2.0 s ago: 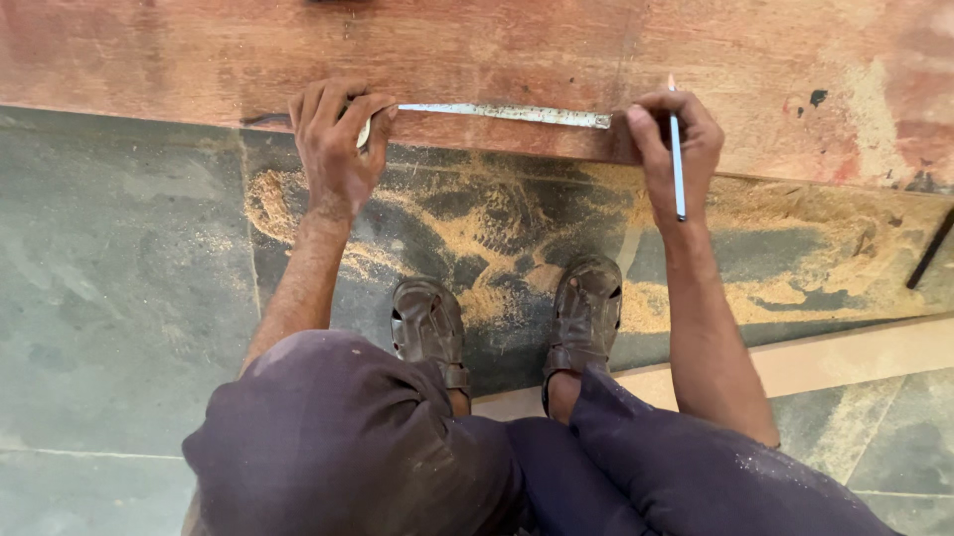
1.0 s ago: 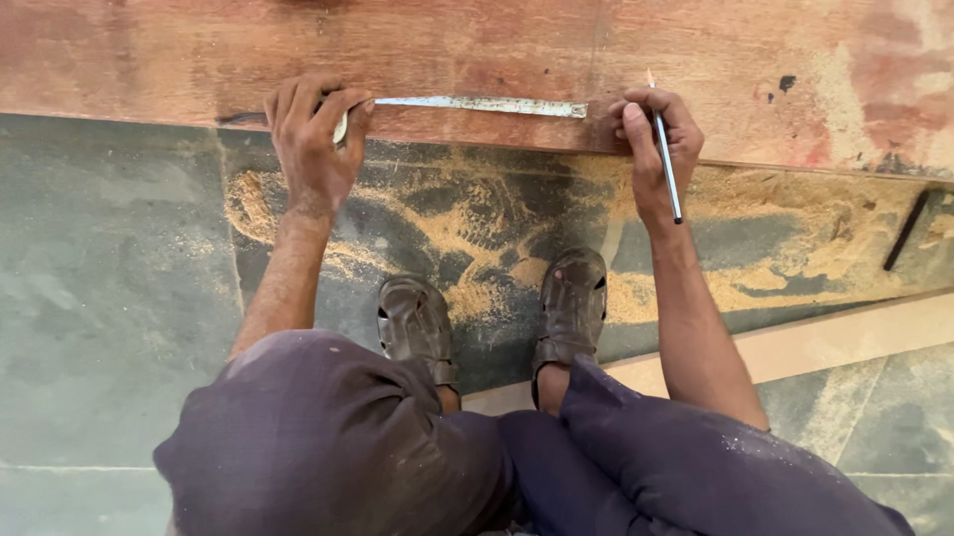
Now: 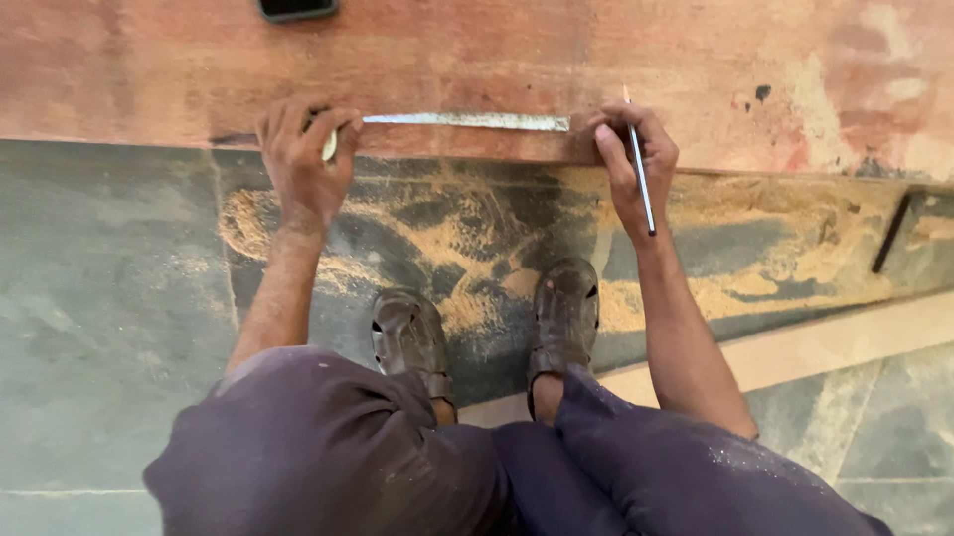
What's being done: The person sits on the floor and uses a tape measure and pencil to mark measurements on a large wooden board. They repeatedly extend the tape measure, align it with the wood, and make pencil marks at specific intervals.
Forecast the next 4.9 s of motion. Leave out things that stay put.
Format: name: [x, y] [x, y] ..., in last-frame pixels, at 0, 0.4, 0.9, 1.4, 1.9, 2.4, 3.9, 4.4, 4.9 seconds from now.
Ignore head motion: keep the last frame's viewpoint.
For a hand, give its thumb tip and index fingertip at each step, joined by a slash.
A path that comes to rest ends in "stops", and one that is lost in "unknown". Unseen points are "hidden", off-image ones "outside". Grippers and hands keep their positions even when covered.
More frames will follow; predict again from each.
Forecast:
tape measure: [443, 118] [442, 118] [441, 117] [442, 116] [437, 117] [372, 94] hidden outside outside
striped pencil: [639, 167] [639, 167] [636, 166] [639, 170] [629, 173] [845, 195] outside outside outside
left hand: [359, 115]/[349, 117] [360, 117]/[351, 115] [361, 117]/[352, 115] [360, 117]/[350, 115] [350, 134]/[345, 122] [294, 131]/[295, 124] [871, 25]/[868, 17] [935, 159]/[933, 150] [713, 156]/[703, 151]
right hand: [603, 125]/[605, 109] [604, 127]/[604, 111] [602, 128]/[602, 112] [614, 122]/[608, 116] [606, 127]/[603, 124] [922, 157]/[905, 143] outside outside outside

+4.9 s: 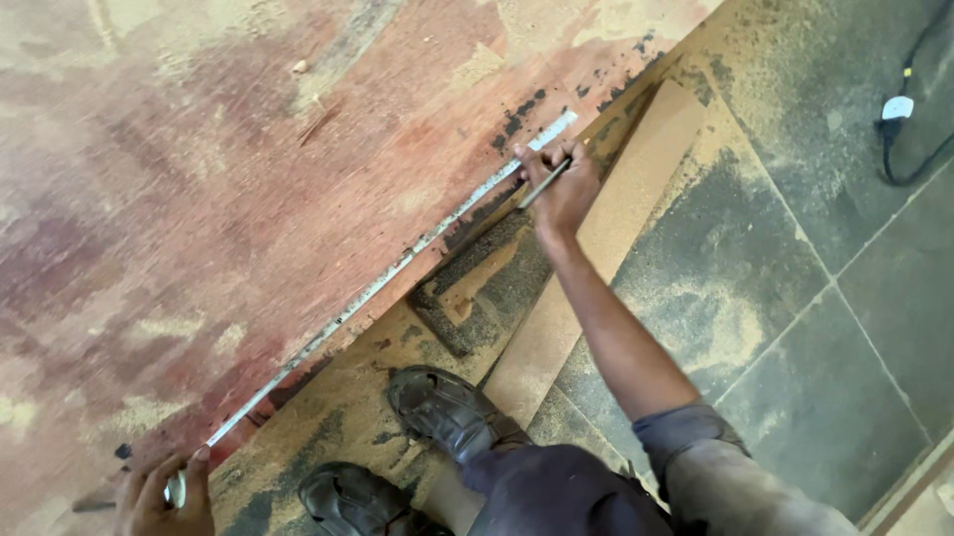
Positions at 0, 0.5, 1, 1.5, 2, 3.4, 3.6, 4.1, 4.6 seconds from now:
tape measure: [373, 287] [384, 278] [387, 271] [393, 267] [400, 262] [217, 424] [210, 436] [191, 458] [166, 488]
striped pencil: [550, 177] [544, 176] [541, 172] [544, 169] [544, 160] [505, 322] [340, 408] [185, 523] [152, 534]
left hand: [198, 454]/[182, 463] [205, 445]/[187, 464] [208, 435]/[194, 459] [213, 443]/[194, 473] [222, 439]/[194, 442] outside outside outside outside
right hand: [528, 145]/[544, 163] [530, 140]/[542, 159] [531, 139]/[540, 157] [533, 133]/[542, 155] [538, 132]/[555, 136] [434, 260]/[439, 252] [289, 381]/[285, 367] [148, 533]/[142, 526] outside

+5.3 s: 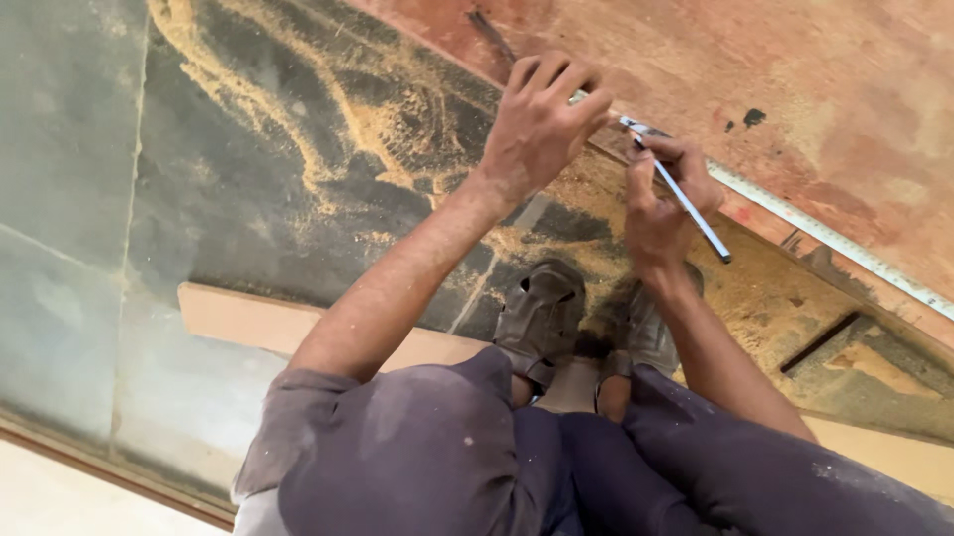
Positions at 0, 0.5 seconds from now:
tape measure: [757, 195] [786, 212]

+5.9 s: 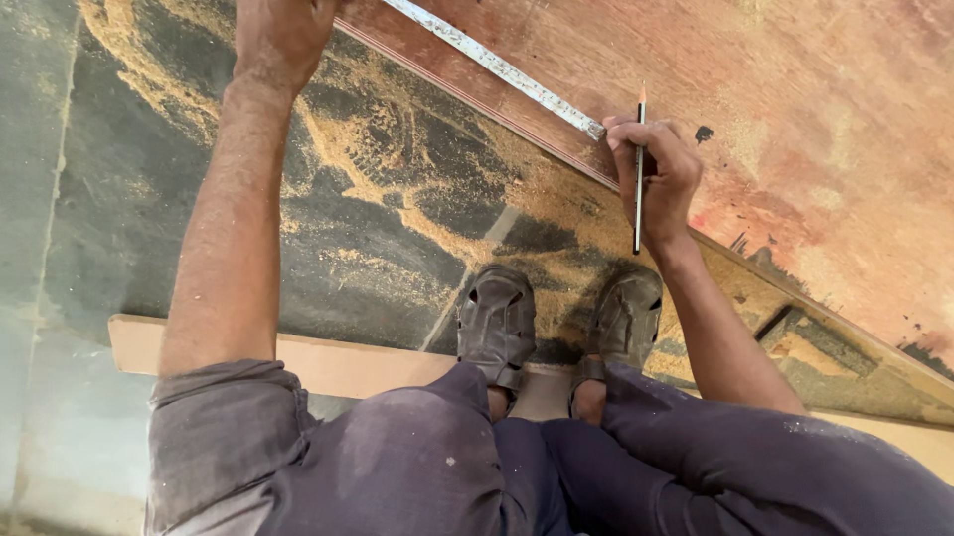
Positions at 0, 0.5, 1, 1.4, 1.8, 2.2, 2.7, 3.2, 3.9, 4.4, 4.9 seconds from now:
tape measure: [484, 58] [473, 55] [469, 48] [462, 43] [448, 34] [462, 40] [465, 47] [452, 38] [467, 42] stops
striped pencil: [639, 171] [634, 175] [639, 164] [636, 162] [629, 153] [638, 159] [635, 169] [626, 163] [641, 161] stops

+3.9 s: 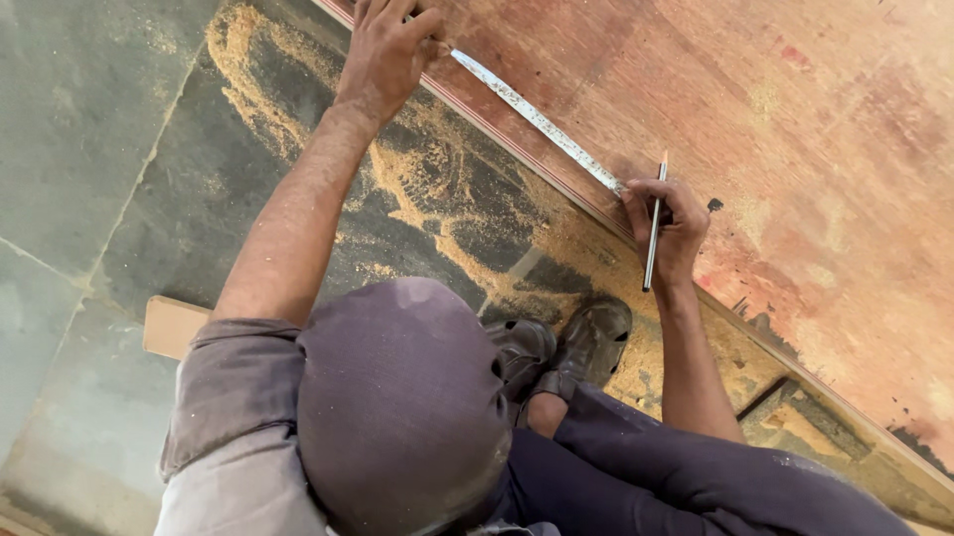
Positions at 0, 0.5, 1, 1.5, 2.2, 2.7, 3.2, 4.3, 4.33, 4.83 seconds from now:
tape measure: [520, 106] [522, 108] [523, 109] [524, 107] [509, 113] [350, 176] hidden hidden hidden hidden
striped pencil: [656, 222] [656, 224] [656, 223] [654, 222] [680, 214] [572, 237] [601, 270] [583, 250] [584, 245] [559, 232]
left hand: [445, 46]/[431, 43] [445, 45]/[434, 39] [444, 48]/[433, 44] [441, 45]/[433, 40] [432, 58]/[422, 62] [373, 174]/[364, 164] [512, 255]/[500, 254] [448, 84]/[455, 70] [448, 84]/[454, 70] [455, 84]/[477, 67]
right hand: [627, 190]/[635, 187] [628, 190]/[635, 187] [626, 191]/[635, 189] [629, 192]/[637, 190] [661, 180]/[658, 172] [560, 221]/[584, 195] [588, 249]/[594, 246] [581, 226]/[593, 225] [582, 226]/[594, 224] [549, 211]/[575, 203]

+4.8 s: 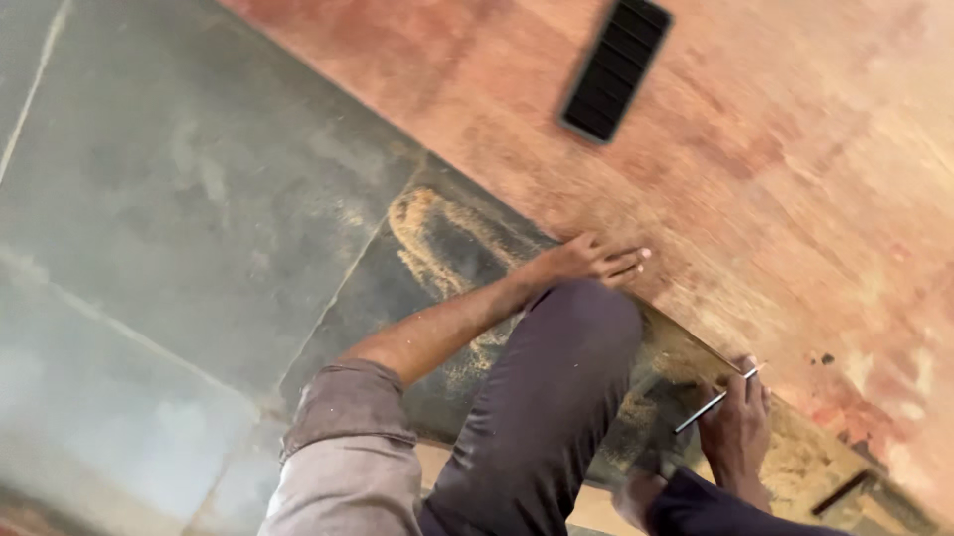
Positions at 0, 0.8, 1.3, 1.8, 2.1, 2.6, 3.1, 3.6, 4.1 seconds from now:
tape measure: hidden [463, 59] [308, 82] [279, 21] outside [270, 3] [274, 46] [324, 61] [304, 43]
striped pencil: [717, 399] [481, 64] [477, 145] [489, 162] [481, 144] [438, 170] [392, 180] [464, 164] [440, 135]
left hand: [619, 270]/[640, 259] [443, 23]/[461, 59] outside outside outside outside outside outside [346, 100]/[362, 72]
right hand: [706, 379]/[728, 374] [431, 60]/[458, 25] [435, 128]/[463, 131] [459, 147]/[482, 146] [459, 121]/[478, 123] [444, 132]/[464, 136] [385, 141]/[407, 152] [447, 148]/[465, 147] [427, 104]/[441, 99]

